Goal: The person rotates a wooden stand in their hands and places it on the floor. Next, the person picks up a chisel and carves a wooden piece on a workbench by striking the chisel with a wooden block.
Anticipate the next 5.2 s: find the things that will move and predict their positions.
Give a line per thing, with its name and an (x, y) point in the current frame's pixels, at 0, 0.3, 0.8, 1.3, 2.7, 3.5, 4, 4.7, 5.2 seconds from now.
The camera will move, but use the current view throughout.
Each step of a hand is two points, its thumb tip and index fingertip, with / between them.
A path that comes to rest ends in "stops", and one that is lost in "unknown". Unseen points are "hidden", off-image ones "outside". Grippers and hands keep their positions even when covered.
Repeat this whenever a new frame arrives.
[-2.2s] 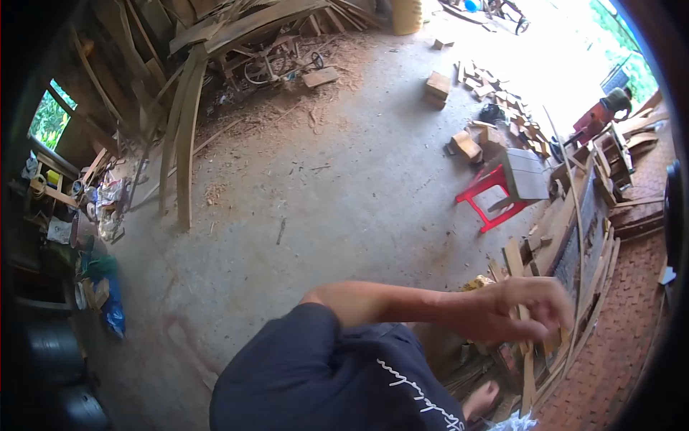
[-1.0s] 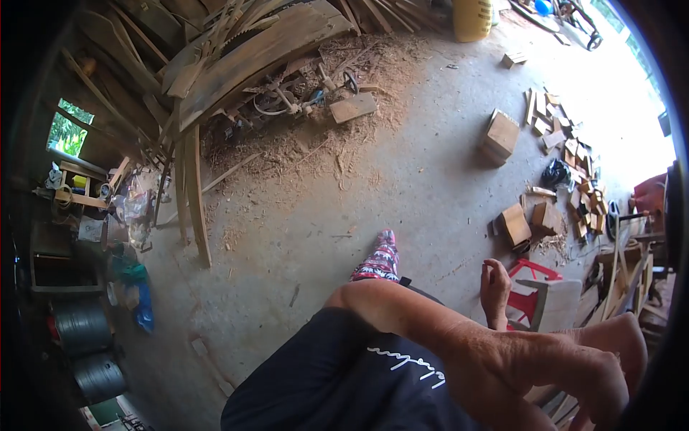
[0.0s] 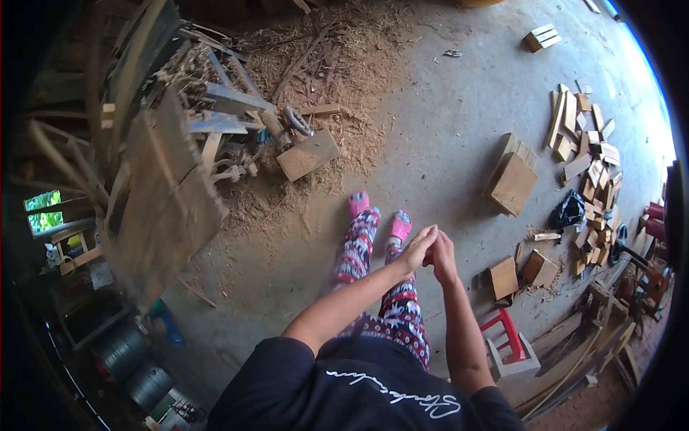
small wooden stand with two legs: (309, 156) (309, 156) (309, 156) (300, 160) (368, 141) (431, 186) (477, 220) (486, 215) (468, 199)
left hand: (432, 231)/(438, 228) (369, 177)/(372, 183) (316, 159)/(325, 161) (282, 171)/(287, 167) (358, 157)/(355, 158) (469, 275)/(470, 266) (456, 191)/(454, 188) (494, 205)/(489, 201) (461, 188)/(453, 179)
right hand: (435, 230)/(426, 236) (416, 239)/(415, 243) (412, 251)/(410, 255) (415, 249)/(413, 254) (388, 147)/(381, 155) (414, 187)/(400, 187) (452, 219)/(449, 227) (505, 243)/(481, 231) (491, 241)/(483, 231)

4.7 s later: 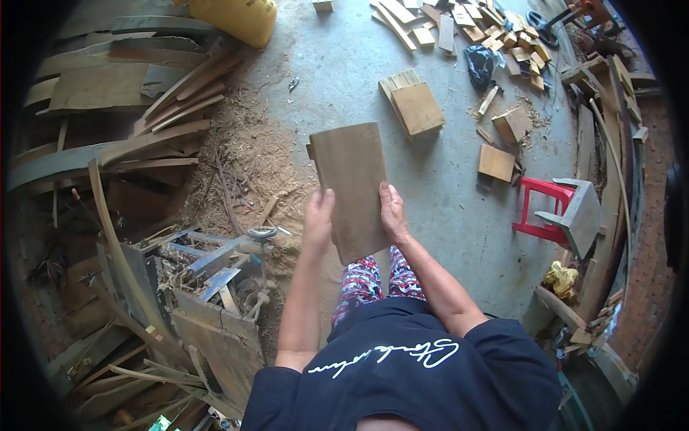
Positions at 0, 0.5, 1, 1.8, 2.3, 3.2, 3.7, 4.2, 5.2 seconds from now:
small wooden stand with two legs: (351, 190) (313, 208) (290, 227) (284, 268) (324, 282) (412, 322) (487, 241) (495, 240) (471, 274)
left hand: (331, 191)/(337, 185) (288, 219)/(291, 213) (286, 260)/(280, 260) (253, 293)/(256, 283) (275, 297)/(284, 285) (401, 342)/(385, 328) (490, 273)/(467, 255) (486, 233)/(478, 233) (431, 296)/(444, 273)
right hand: (386, 184)/(374, 192) (355, 205)/(354, 202) (333, 184)/(325, 172) (325, 262)/(318, 255) (359, 280)/(352, 281) (440, 304)/(427, 307) (504, 226)/(484, 232) (505, 203)/(490, 226) (509, 280)/(482, 263)

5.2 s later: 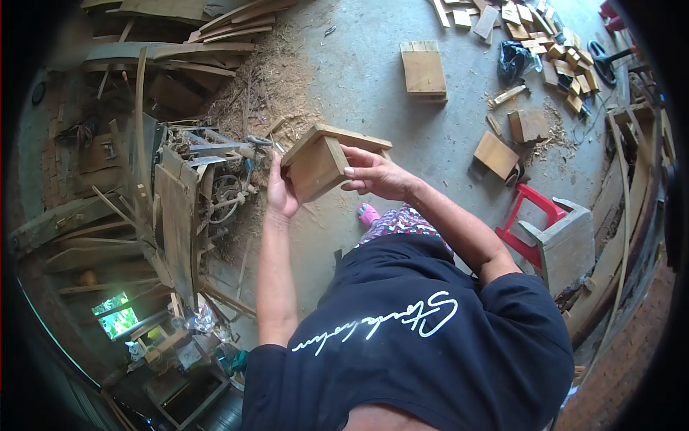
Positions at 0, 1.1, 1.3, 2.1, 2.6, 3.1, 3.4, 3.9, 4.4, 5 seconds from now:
small wooden stand with two legs: (326, 159) (329, 154) (338, 144) (348, 135) (360, 131) (394, 111) (414, 114) (419, 129) (388, 142) (364, 132)
left hand: (273, 152)/(302, 149) (257, 175)/(280, 156) (273, 157)/(300, 141) (287, 130)/(310, 120) (344, 157)/(342, 135) (373, 166)/(352, 118) (390, 147)/(383, 118) (406, 146)/(401, 121) (378, 150)/(375, 128) (371, 159)/(360, 125)
right hand: (347, 169)/(334, 149) (374, 166)/(388, 146) (373, 170)/(400, 131) (393, 155)/(412, 138) (383, 114)/(358, 121) (413, 120)/(403, 112) (441, 126)/(431, 111) (446, 118)/(432, 111) (420, 90)/(399, 94) (395, 91)/(365, 99)

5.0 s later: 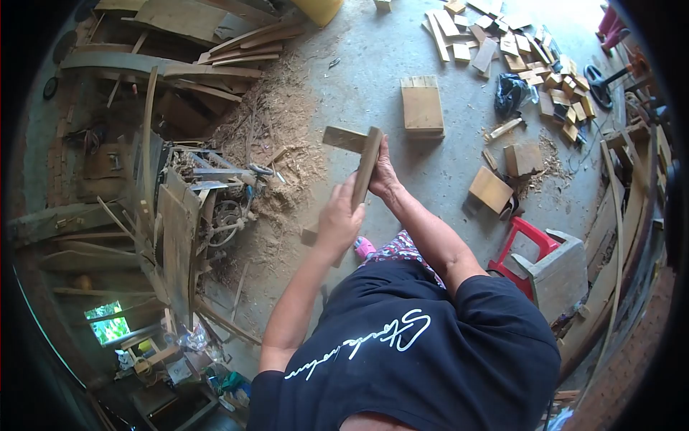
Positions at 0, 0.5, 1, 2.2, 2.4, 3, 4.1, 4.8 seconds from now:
small wooden stand with two legs: (357, 178) (356, 177) (359, 180) (322, 179) (327, 166) (344, 100) (340, 79) (332, 79)
left hand: (362, 205)/(353, 173) (370, 212)/(367, 170) (382, 238)/(381, 198) (294, 155)/(298, 161) (309, 156)/(306, 148) (324, 104)/(321, 95) (311, 107)/(312, 113) (371, 89)/(367, 90)
right hand: (389, 136)/(360, 143) (355, 156)/(349, 161) (353, 155)/(348, 163) (307, 180)/(297, 187) (314, 166)/(300, 171) (330, 127)/(329, 127) (336, 75)/(340, 75) (332, 79)/(336, 77)

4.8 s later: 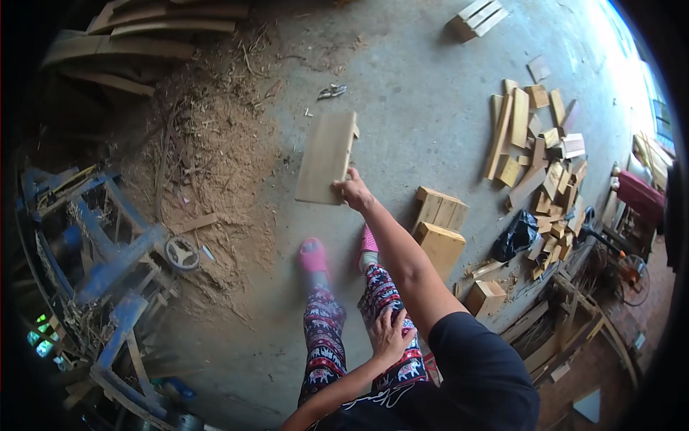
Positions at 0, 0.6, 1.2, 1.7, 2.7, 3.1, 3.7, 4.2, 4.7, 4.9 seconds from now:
left hand: (413, 332)/(402, 311) (367, 321)/(362, 312) (289, 345)/(280, 321) (294, 370)/(305, 370) unknown
right hand: (333, 186)/(338, 172) (349, 252)/(347, 247) (284, 332)/(262, 333) (298, 361)/(290, 368) (401, 408)/(405, 403) (342, 430)/(348, 424) outside outside outside outside

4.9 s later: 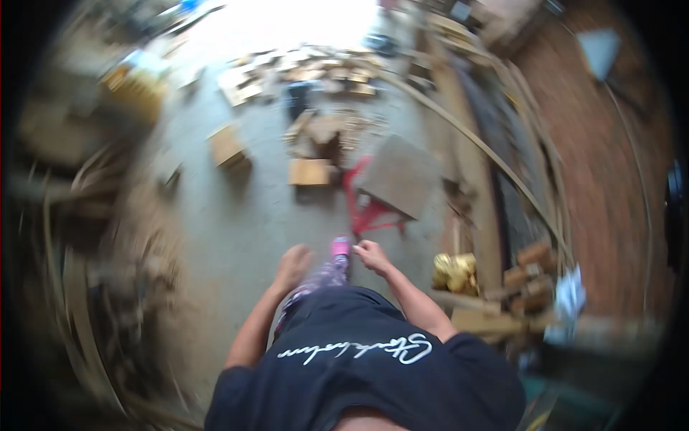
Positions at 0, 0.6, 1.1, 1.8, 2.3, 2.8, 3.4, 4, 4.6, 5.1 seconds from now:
long metal chisel: hidden (505, 299) (505, 299) hidden hidden (514, 188) (377, 186) (218, 281) (103, 301) (65, 309)
left hand: (311, 253)/(309, 253) (379, 193)/(374, 191) (369, 216)/(362, 214) (395, 213)/(391, 219) (390, 216)/(385, 219) (337, 251)/(339, 258) (331, 311)/(337, 313) (310, 375)/(307, 377) (230, 380)/(228, 382) (90, 393)/(91, 393)
right hand: (354, 246)/(357, 252) (439, 250)/(439, 253) (501, 274)/(502, 276) (529, 266)/(527, 274) (519, 234)/(517, 236) (478, 173)/(478, 175) (392, 197)/(392, 195) (239, 279)/(239, 274) (105, 317)/(107, 314) (69, 318)/(71, 315)

